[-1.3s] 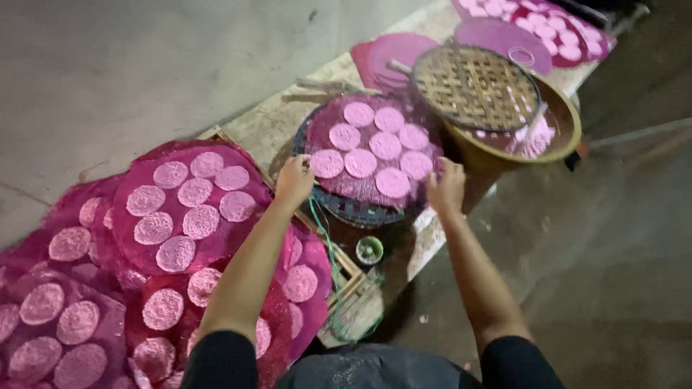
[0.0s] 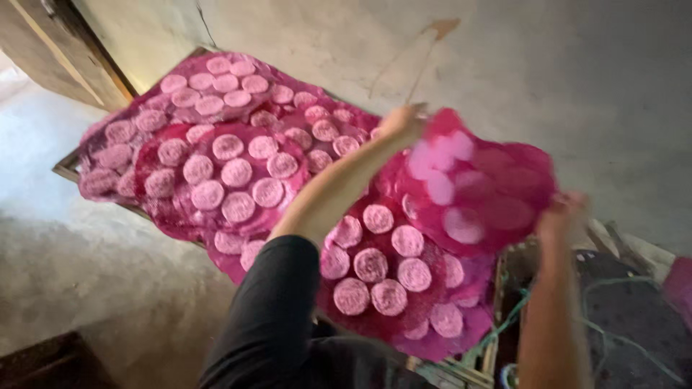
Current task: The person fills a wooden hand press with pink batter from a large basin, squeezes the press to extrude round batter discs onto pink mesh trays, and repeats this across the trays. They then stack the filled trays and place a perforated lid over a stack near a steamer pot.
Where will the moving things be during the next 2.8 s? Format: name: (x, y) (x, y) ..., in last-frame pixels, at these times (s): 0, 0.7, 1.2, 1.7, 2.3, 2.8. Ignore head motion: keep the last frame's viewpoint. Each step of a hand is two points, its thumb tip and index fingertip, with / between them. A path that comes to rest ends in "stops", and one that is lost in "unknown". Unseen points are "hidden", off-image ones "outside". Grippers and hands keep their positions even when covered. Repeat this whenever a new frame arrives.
pink mesh sheet with batter discs: (479, 184) (375, 172) stops
dark woven tray with green string: (616, 322) (616, 322) (629, 353) (664, 304) outside outside
left hand: (436, 130)/(435, 97) (476, 232)/(484, 224) (567, 309)/(556, 301) (559, 260)/(548, 234) (492, 299)/(496, 281) (442, 321)/(449, 304)
right hand: (557, 194)/(567, 184) (615, 388)/outside outside outside outside (571, 269)/(616, 269)

